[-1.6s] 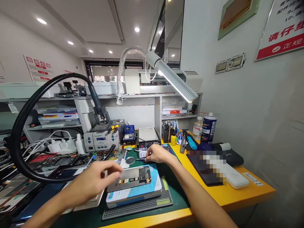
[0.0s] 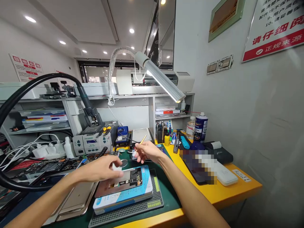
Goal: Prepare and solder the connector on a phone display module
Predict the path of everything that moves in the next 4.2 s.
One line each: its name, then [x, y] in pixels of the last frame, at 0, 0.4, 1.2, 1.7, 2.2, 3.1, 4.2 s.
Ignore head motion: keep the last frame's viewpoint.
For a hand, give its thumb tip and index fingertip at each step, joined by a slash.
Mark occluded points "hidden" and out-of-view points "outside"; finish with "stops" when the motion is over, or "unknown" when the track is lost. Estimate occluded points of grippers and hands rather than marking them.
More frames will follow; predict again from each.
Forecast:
gold-handled craft knife: [141, 143] [140, 144] [125, 138] [121, 143] [120, 143] [123, 144] [127, 145]
phone display module: [119, 182] [123, 176] [124, 172] stops
left hand: [122, 173]/[122, 167] [110, 182]/[107, 175] [112, 169]/[110, 172] [112, 169]/[110, 171] [112, 170]/[110, 171] [112, 172]/[110, 172] [112, 169]/[111, 172]
right hand: [131, 147]/[135, 152] [130, 150]/[131, 152] [115, 151]/[119, 151] [109, 155]/[116, 153] [109, 157]/[115, 153] [112, 158]/[117, 154] [119, 155]/[119, 155]

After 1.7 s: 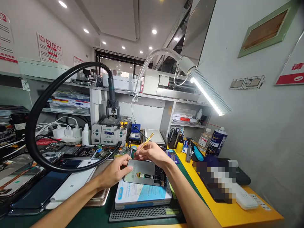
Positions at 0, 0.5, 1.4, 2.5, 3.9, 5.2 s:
gold-handled craft knife: [145, 142] [144, 142] [146, 144] [150, 145] [153, 145] [154, 144]
phone display module: [145, 173] [144, 173] [145, 173] [145, 173] [141, 170] [134, 166]
left hand: [135, 167]/[131, 168] [135, 168]/[131, 168] [135, 170]/[131, 169] [134, 167]/[131, 169] [132, 161]/[129, 165] [126, 154]/[122, 160]
right hand: [135, 152]/[138, 151] [134, 154]/[137, 151] [136, 155]/[138, 152] [143, 154]/[140, 153] [146, 154]/[145, 152] [147, 151]/[146, 150]

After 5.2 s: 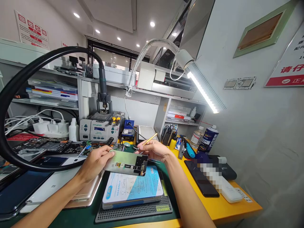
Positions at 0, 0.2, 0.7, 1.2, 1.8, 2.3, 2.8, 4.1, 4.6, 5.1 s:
gold-handled craft knife: [147, 141] [147, 141] [147, 141] [148, 140] [149, 140] [150, 139] [151, 137] [153, 135] [152, 135] [151, 138]
phone display module: [125, 163] [125, 163] [124, 162] [123, 160] [121, 159] [120, 156] [118, 152] [118, 150] [119, 145] [120, 159]
left hand: [116, 151]/[113, 158] [115, 150]/[112, 157] [113, 149]/[110, 156] [112, 149]/[109, 156] [110, 147]/[107, 155] [109, 146]/[105, 154] [105, 144]/[104, 151] [104, 144]/[103, 149] [106, 143]/[103, 148] [122, 156]/[120, 162]
right hand: [140, 149]/[138, 147] [139, 148]/[138, 147] [140, 148]/[139, 146] [140, 148]/[140, 146] [142, 146]/[142, 145] [143, 145]/[143, 143] [144, 140]/[143, 140] stops

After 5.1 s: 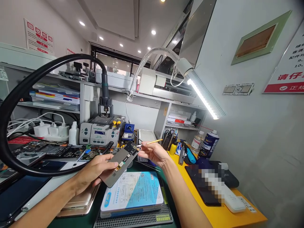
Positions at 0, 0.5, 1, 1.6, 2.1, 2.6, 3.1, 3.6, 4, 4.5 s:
left hand: [121, 162]/[119, 167] [121, 162]/[121, 165] [121, 162]/[122, 165] [122, 160]/[124, 167] [122, 160]/[125, 163] [121, 160]/[126, 161] [121, 160]/[126, 159] stops
right hand: [143, 144]/[143, 143] [145, 142]/[144, 142] [143, 143]/[143, 142] [141, 142]/[141, 142] [141, 142]/[142, 141] [141, 142]/[140, 142] [140, 142]/[141, 141] [138, 143]/[140, 142] stops

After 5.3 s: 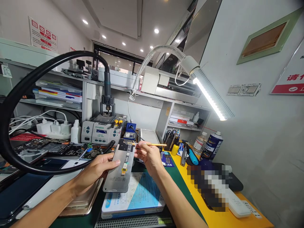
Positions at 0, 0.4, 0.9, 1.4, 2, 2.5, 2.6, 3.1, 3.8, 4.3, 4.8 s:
phone display module: [120, 166] [121, 165] [121, 166] [122, 165] [122, 163] [122, 161] [122, 160] [121, 158] stops
left hand: [123, 159]/[129, 158] [123, 160]/[128, 157] [122, 159]/[127, 158] [122, 160]/[127, 158] [121, 159]/[126, 157] [120, 157]/[125, 154] [120, 156]/[125, 152] [119, 154]/[124, 152] [118, 154]/[121, 151] stops
right hand: [139, 143]/[140, 143] [139, 142]/[140, 142] [137, 143]/[138, 144] [137, 145]/[137, 145] [136, 145]/[136, 146] [135, 146]/[134, 147] [134, 146]/[134, 147] [134, 147]/[133, 148] stops

